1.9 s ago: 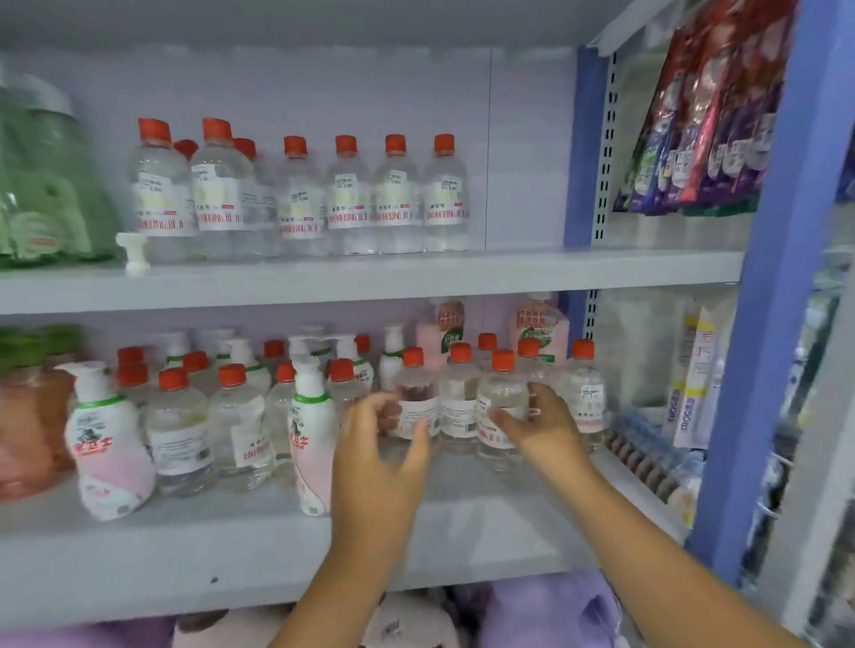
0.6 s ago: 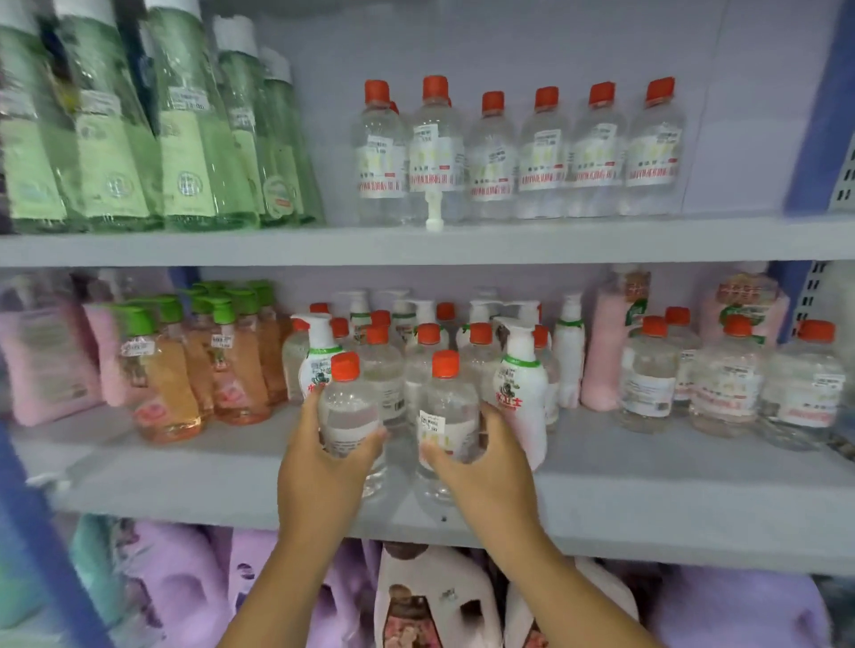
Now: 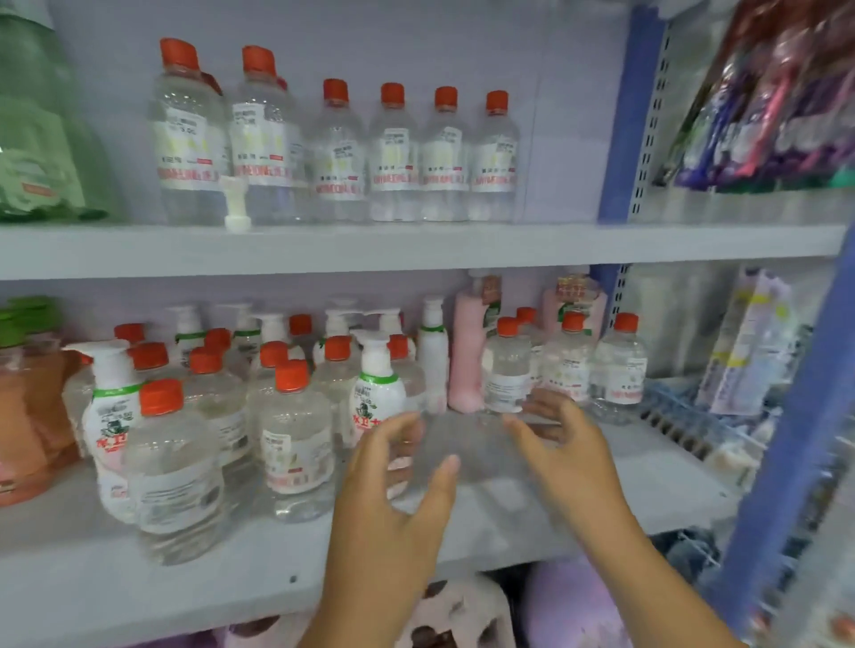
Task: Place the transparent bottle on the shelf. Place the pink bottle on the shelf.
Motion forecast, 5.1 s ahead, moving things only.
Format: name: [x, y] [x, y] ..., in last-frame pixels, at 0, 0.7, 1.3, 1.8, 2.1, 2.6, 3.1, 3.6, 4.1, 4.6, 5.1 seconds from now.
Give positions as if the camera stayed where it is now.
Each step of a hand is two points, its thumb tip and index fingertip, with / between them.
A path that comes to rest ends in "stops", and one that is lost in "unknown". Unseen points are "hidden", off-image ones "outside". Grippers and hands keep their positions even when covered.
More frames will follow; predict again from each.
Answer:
clear bottle with red cap: [506, 370] [523, 405] [65, 547] [81, 487] [103, 484] stops
clear bottle with red cap: [620, 370] [623, 393] [329, 487] [264, 462] [241, 468] stops
pink pump bottle: [472, 347] [472, 347] [472, 347] [472, 347] [472, 347] [484, 334] [485, 334] [518, 388] [520, 438] outside hidden
pink pump bottle: [574, 310] [574, 310] [574, 310] [574, 310] [574, 310] [576, 325] [590, 332] [654, 389] [641, 438] outside hidden
left hand: [458, 458]/[431, 421] [556, 408]/[524, 381] [140, 527]/[42, 500] [111, 486]/[29, 455] [426, 453]/[404, 415] [502, 336]/[471, 320] [508, 330]/[473, 337] [529, 386]/[497, 371] [549, 462]/[500, 428] outside unknown
right hand: [504, 414]/[526, 389] [601, 399]/[626, 369] [309, 534]/[329, 452] [207, 519]/[283, 433] [439, 426]/[458, 392] [592, 336]/[590, 338] [583, 343]/[593, 345] [645, 407]/[668, 388] [632, 465]/[650, 434] outside unknown

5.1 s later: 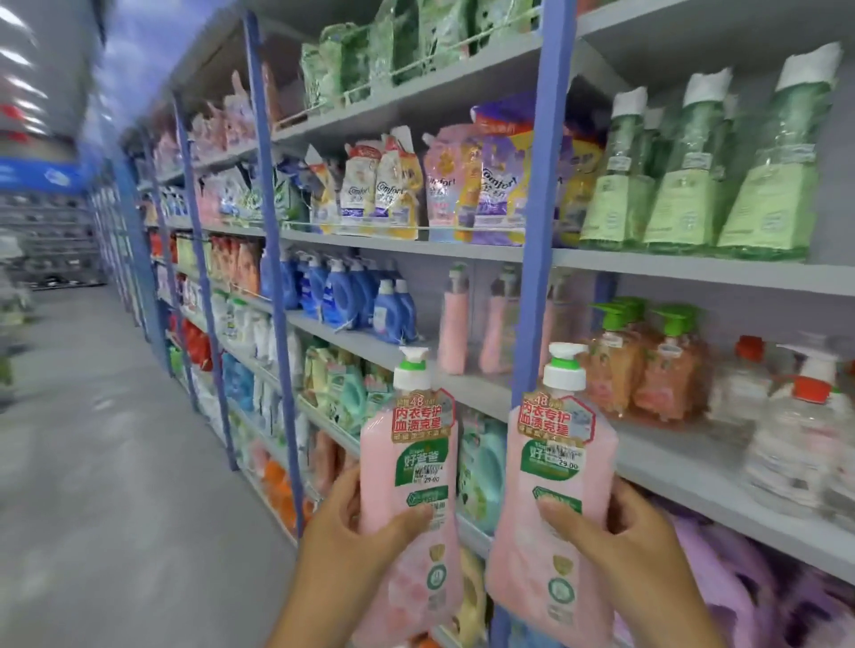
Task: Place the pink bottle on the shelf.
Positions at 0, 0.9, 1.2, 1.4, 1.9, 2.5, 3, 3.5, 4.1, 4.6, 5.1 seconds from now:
pink pump bottle: [409, 505] [373, 317] [398, 314] [411, 310] [437, 305] [428, 278] stops
pink pump bottle: [554, 505] [462, 341] [476, 335] [493, 340] [477, 333] [465, 333] [441, 321] stops
pink pump bottle: [454, 325] [454, 325] [454, 325] [454, 325] [454, 325] [421, 312] [410, 310] stops
pink pump bottle: [556, 321] [556, 321] [556, 321] [556, 321] [556, 321] [556, 321] [556, 321] [502, 321] [506, 325] [497, 322] [523, 322]
pink pump bottle: [543, 319] [543, 319] [543, 319] [543, 319] [543, 319] [543, 319] [543, 319] [549, 328] [560, 335] [567, 335] hidden
left hand: [432, 525]/[396, 469] [384, 330]/[376, 316] [408, 329]/[401, 314] [423, 325]/[415, 311] [444, 307]/[438, 306] [430, 319]/[412, 288] [453, 334]/[431, 296] [502, 333]/[490, 316] [504, 342]/[493, 329] [497, 333]/[496, 328] [521, 342]/[519, 333]
right hand: [539, 516]/[555, 470] [451, 351]/[462, 332] [462, 337]/[485, 330] [483, 344]/[500, 333] [464, 336]/[487, 326] [453, 340]/[465, 327] [485, 327]/[483, 320] [528, 340]/[552, 332] [553, 340]/[575, 338] [560, 363]/[578, 361] [514, 332]/[535, 333]

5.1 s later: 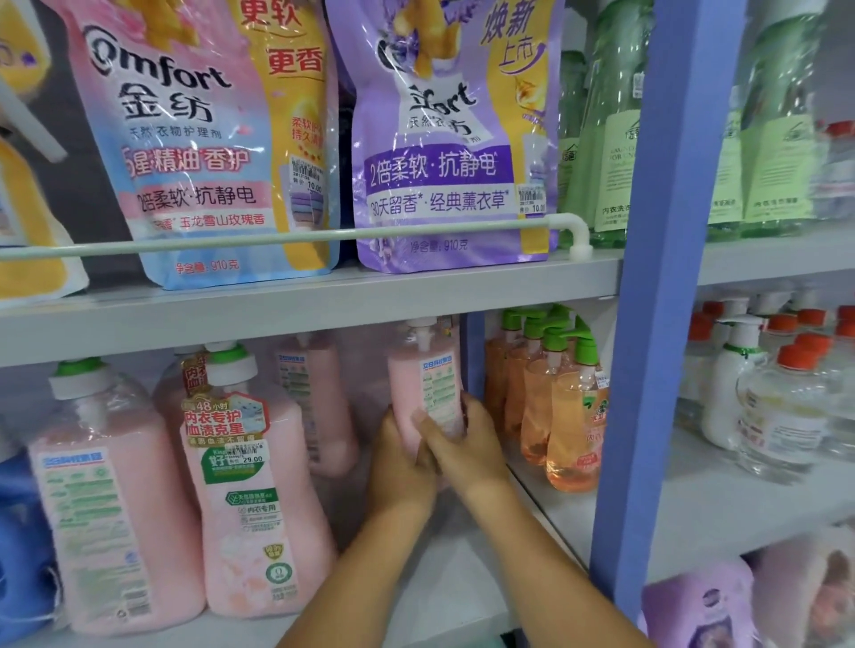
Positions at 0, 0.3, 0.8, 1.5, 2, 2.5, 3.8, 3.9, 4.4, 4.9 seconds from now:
pink pump bottle: [180, 390] [180, 390] [180, 390] [180, 390] [180, 390] [180, 390] [202, 425] [217, 423] [355, 420] [363, 413]
pink pump bottle: [256, 492] [256, 492] [256, 492] [264, 480] [268, 478] [271, 481] [462, 409] stops
pink pump bottle: [426, 394] [444, 408] [448, 388] [420, 390] stops
pink pump bottle: [315, 404] [315, 404] [315, 404] [313, 381] [364, 386] [360, 377] [357, 392] [357, 392] hidden hidden
left hand: [431, 429]/[418, 415] [424, 453]/[420, 448] [429, 440]/[435, 430] [336, 539]/[234, 472] [305, 529]/[223, 479] [320, 532]/[230, 481] [268, 387]/[179, 355] [271, 389]/[194, 355] [359, 397]/[326, 349] [354, 396]/[327, 335]
right hand: [412, 417]/[432, 400] [444, 415]/[459, 382] [421, 423]/[473, 391] [292, 425]/[307, 403] [327, 417]/[397, 369] [345, 377]/[374, 387] [419, 445]/[500, 395] [421, 443]/[500, 392] [427, 443]/[506, 394] [425, 454]/[502, 397]

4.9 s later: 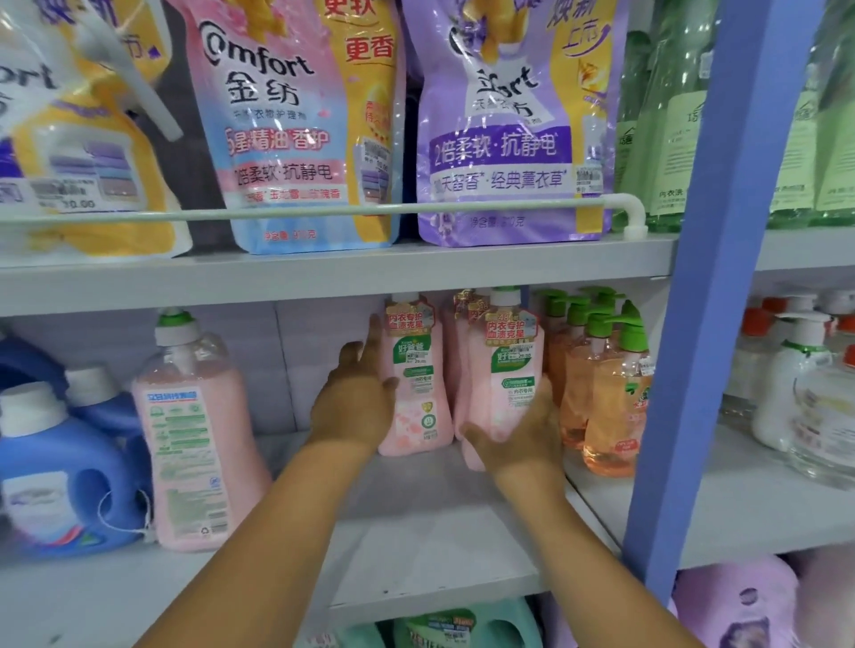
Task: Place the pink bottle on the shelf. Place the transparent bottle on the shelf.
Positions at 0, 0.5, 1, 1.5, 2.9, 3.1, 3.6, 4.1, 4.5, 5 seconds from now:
pink pump bottle: [412, 378] [378, 364] [378, 364] hidden hidden hidden hidden hidden hidden hidden
pink pump bottle: [195, 437] [231, 427] [422, 402] [412, 395] [412, 391] [416, 388] [413, 396] [413, 396] [413, 396] hidden
left hand: [399, 368]/[377, 309] [276, 461]/[200, 417] [415, 452]/[398, 413] [426, 420]/[391, 379] [418, 424]/[393, 402] [437, 431]/[408, 404] [410, 486]/[349, 456] [701, 647]/[615, 560] outside outside
right hand: [462, 427]/[540, 379] [458, 428]/[529, 388] [466, 430]/[519, 389] [467, 391]/[511, 386] [469, 422]/[512, 397] [471, 423]/[542, 390] [473, 480]/[518, 431] [806, 628]/[809, 568] outside outside

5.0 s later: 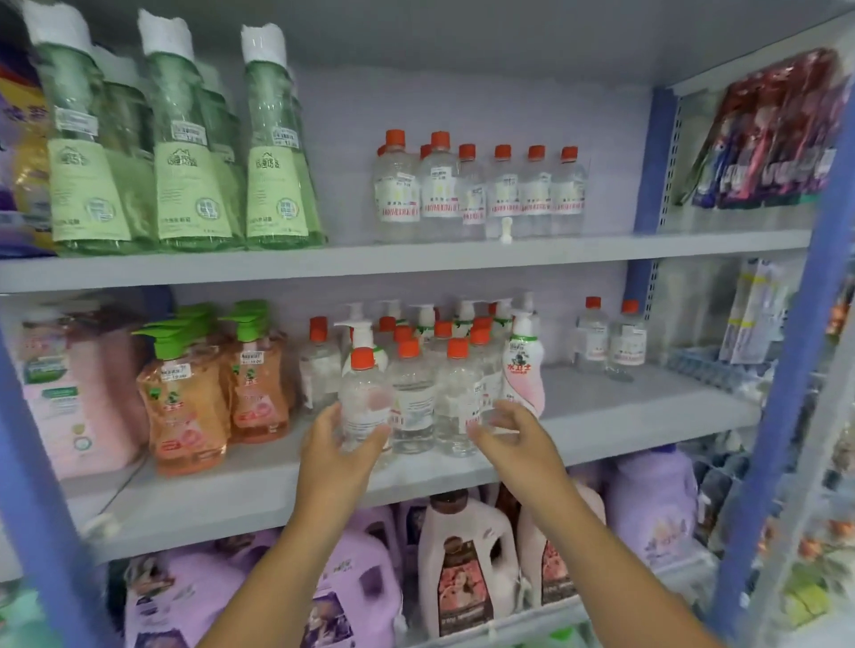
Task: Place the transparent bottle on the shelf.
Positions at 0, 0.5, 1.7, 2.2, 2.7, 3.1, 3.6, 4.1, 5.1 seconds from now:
clear bottle with red cap: [366, 408] [367, 405] [546, 156] [500, 190] [487, 195] stops
clear bottle with red cap: [460, 399] [459, 396] [619, 166] [551, 187] [519, 195] stops
left hand: [388, 424]/[356, 401] [401, 413]/[360, 398] [578, 151]/[529, 146] [518, 162]/[488, 107] [505, 164]/[485, 143] [489, 150]/[488, 145] [490, 142]/[480, 151] [492, 143]/[482, 148] [491, 145]/[477, 144]
right hand: [467, 421]/[486, 398] [434, 413]/[466, 384] [604, 170]/[606, 172] [533, 197]/[546, 176] [505, 203]/[530, 162] [521, 151]/[517, 153] [516, 140]/[515, 156] [517, 136]/[516, 150] [514, 143]/[512, 143]

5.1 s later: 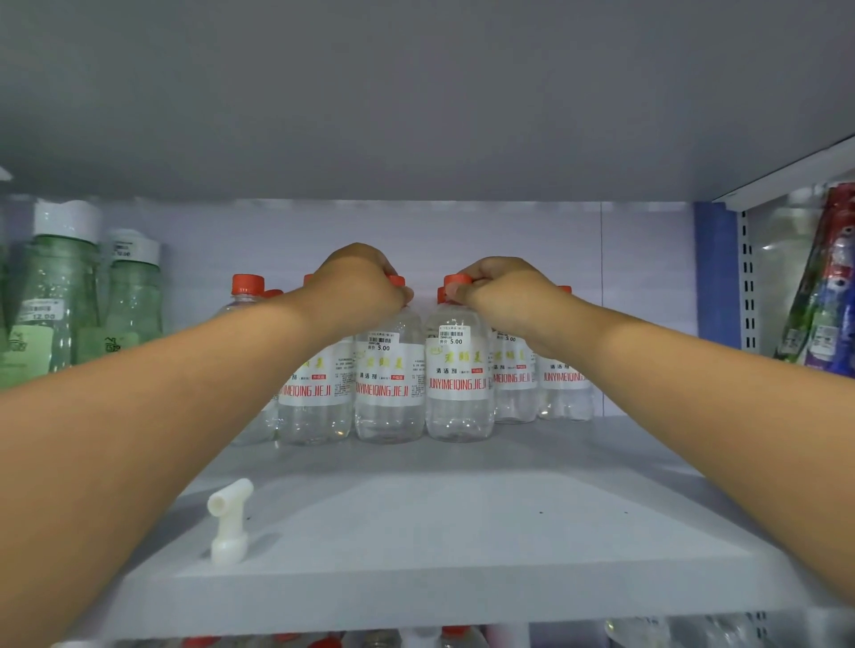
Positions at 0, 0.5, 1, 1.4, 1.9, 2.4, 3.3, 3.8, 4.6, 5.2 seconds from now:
clear bottle with red cap: outside outside outside outside outside outside outside [537, 387] [543, 372] [502, 368]
clear bottle with red cap: outside outside outside outside outside outside outside outside [648, 366] [587, 361]
left hand: [407, 287]/[395, 285] [294, 216]/[266, 205] [265, 308]/[251, 316] [257, 311]/[220, 305] outside outside outside unknown
right hand: [447, 283]/[452, 282] [440, 275]/[454, 286] [440, 288]/[451, 289] [463, 288]/[495, 289] outside outside outside unknown

